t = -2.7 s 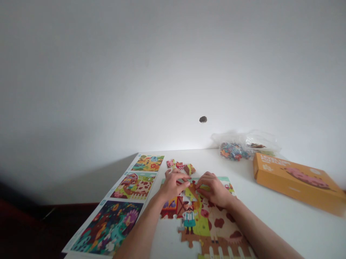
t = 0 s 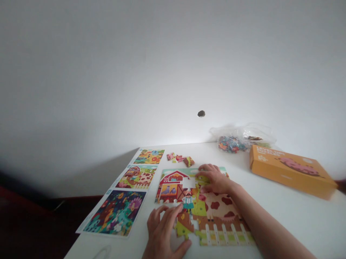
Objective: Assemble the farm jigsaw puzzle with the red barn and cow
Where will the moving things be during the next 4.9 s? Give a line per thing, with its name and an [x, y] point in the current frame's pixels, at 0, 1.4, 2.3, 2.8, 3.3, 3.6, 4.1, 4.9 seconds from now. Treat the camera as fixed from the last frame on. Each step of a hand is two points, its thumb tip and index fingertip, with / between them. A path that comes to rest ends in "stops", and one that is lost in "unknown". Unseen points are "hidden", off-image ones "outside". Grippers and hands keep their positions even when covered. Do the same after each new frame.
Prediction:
green and brown puzzle piece with yellow chick: [184, 225] [181, 226] [165, 168] stops
brown puzzle piece with green stripe: [189, 162] [189, 162] [189, 162] [189, 160] [172, 163] hidden hidden [171, 162]
green puzzle piece with pale pink patch: [174, 160] [174, 160] [174, 160] [174, 160] [174, 160] [190, 159] [190, 158] [191, 173]
partly assembled farm jigsaw puzzle: [202, 202] [202, 197] [201, 194] stops
left hand: [180, 238]/[180, 208] [176, 234]/[182, 209] [165, 170]/[165, 162] [189, 164]/[189, 156] [174, 164]/[174, 157] [190, 161]/[190, 155] [188, 154]/[188, 153] [190, 174]/[189, 169]
right hand: [202, 193]/[195, 177] [201, 189]/[197, 175] [201, 186]/[197, 175] [200, 186]/[196, 174] [199, 185]/[196, 173] [199, 185]/[196, 173] [198, 185]/[195, 171] [193, 182]/[191, 168]

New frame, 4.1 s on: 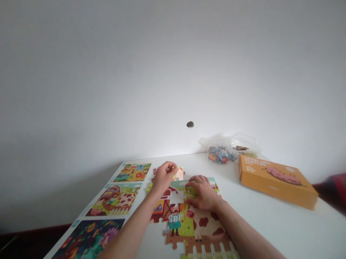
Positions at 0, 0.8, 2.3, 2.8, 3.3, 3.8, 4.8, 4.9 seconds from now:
green puzzle piece with pale pink patch: [179, 173] [180, 192] [167, 207] [154, 219] [153, 226] [156, 226] [153, 228] [152, 229]
partly assembled farm jigsaw puzzle: [190, 217] [190, 217] [197, 205] stops
left hand: [177, 169]/[178, 168] [178, 194]/[178, 187] [168, 197]/[167, 196] [162, 186]/[156, 196] [162, 186]/[154, 197] [165, 193]/[158, 204] [164, 194]/[156, 207] [163, 194]/[155, 205]
right hand: [188, 205]/[185, 188] [182, 203]/[180, 185] [172, 214]/[168, 199] [156, 232]/[159, 218] [159, 236]/[160, 227] [176, 205]/[174, 205] [164, 228]/[159, 218] [161, 234]/[157, 221]

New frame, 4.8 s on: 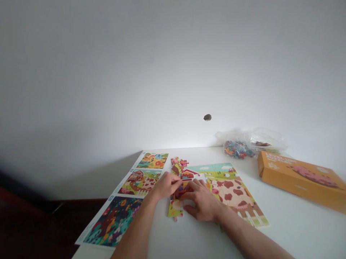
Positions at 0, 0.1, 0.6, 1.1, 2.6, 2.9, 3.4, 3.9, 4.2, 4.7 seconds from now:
brown puzzle piece with green stripe: [176, 169] [176, 169] [176, 169] [176, 169] [178, 171] [178, 171] [182, 174] [188, 177] [189, 177] [190, 179]
left hand: [183, 181]/[176, 191] [182, 181]/[174, 190] [182, 181]/[173, 189] [181, 182]/[173, 190] [177, 174]/[176, 165] [176, 175]/[177, 163] [179, 178]/[183, 165] [177, 178]/[180, 164] [176, 176]/[180, 164] [171, 173]/[176, 162]
right hand: [185, 210]/[180, 201] [183, 214]/[178, 203] [181, 218]/[178, 211] [182, 219]/[179, 210] [188, 192]/[188, 192] [193, 184]/[192, 186] [191, 187]/[187, 179] [195, 183]/[196, 183] [195, 183]/[196, 182] [196, 183]/[193, 181]

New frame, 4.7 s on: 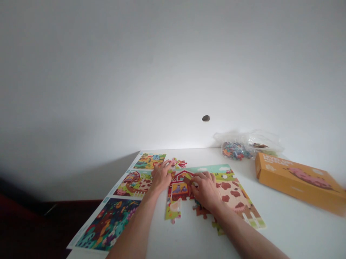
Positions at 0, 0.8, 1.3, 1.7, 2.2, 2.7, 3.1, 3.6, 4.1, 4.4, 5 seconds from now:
brown puzzle piece with green stripe: [187, 181] [187, 180] [191, 180] [188, 179] [188, 176] [187, 176] [186, 182] [186, 176] [187, 180] [193, 175] [204, 171]
left hand: [168, 174]/[174, 163] [174, 172]/[173, 169] [175, 170]/[177, 167] [185, 177]/[186, 173] [183, 177]/[184, 170] [182, 175]/[182, 169] [185, 177]/[185, 169] [182, 173]/[182, 172] [182, 171]/[184, 174] [182, 172]/[183, 178] [181, 176]/[183, 175]
right hand: [193, 184]/[191, 183] [192, 184]/[192, 182] [196, 180]/[192, 180] [195, 177]/[193, 176] [196, 172]/[194, 171] [197, 173]/[193, 173] [193, 179]/[192, 172] [195, 179]/[194, 175] [194, 182]/[189, 177] [198, 172]/[197, 172] [209, 168]/[207, 166]

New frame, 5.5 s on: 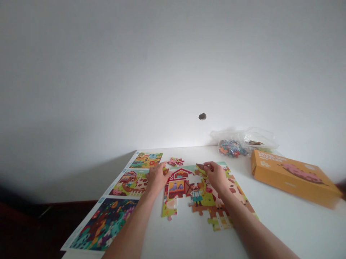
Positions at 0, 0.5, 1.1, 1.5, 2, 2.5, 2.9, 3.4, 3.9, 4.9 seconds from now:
green and brown puzzle piece with yellow chick: [165, 171] [167, 170] [167, 167] [169, 168] [170, 171] [177, 170] [190, 175] [184, 166] [181, 165] [180, 168]
brown puzzle piece with green stripe: [201, 170] [201, 169] [205, 169] [210, 170] [211, 170] hidden hidden hidden hidden hidden
left hand: [169, 171]/[166, 163] [168, 171]/[170, 163] [167, 171]/[169, 163] [166, 169]/[168, 159] [166, 170]/[168, 161] [171, 167]/[172, 160] [187, 174]/[186, 165] [182, 169]/[180, 165] [175, 166]/[176, 161] [176, 167]/[177, 163]
right hand: [206, 167]/[204, 166] [206, 164]/[204, 163] [211, 164]/[209, 162] [218, 169]/[214, 165] [218, 170]/[214, 165] [209, 167]/[205, 162] [194, 174]/[191, 165] [199, 170]/[199, 161] [211, 162]/[211, 157] [210, 161]/[208, 159]

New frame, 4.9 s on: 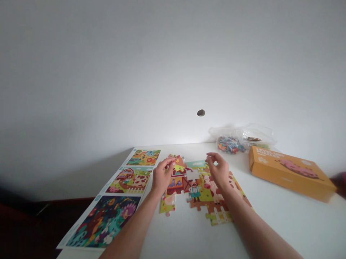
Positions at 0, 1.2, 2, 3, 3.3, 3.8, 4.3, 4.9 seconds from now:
green and brown puzzle piece with yellow chick: [178, 165] [198, 158] [192, 165] hidden hidden hidden hidden hidden
red barn puzzle piece with white window: [178, 158] [178, 158] [178, 158] [178, 158] [178, 158] [178, 158] [183, 159] [192, 161]
left hand: [174, 164]/[175, 159] [184, 172]/[185, 162] [182, 169]/[183, 162] [170, 166]/[167, 160] [172, 167]/[167, 160] [178, 161]/[177, 155] [179, 154]/[181, 155] [185, 163]/[186, 159]
right hand: [208, 158]/[206, 156] [203, 158]/[204, 157] [198, 162]/[197, 161] [211, 166]/[212, 162] [210, 167]/[211, 163] [211, 167]/[210, 164] [198, 164]/[198, 160] [201, 159]/[199, 160]

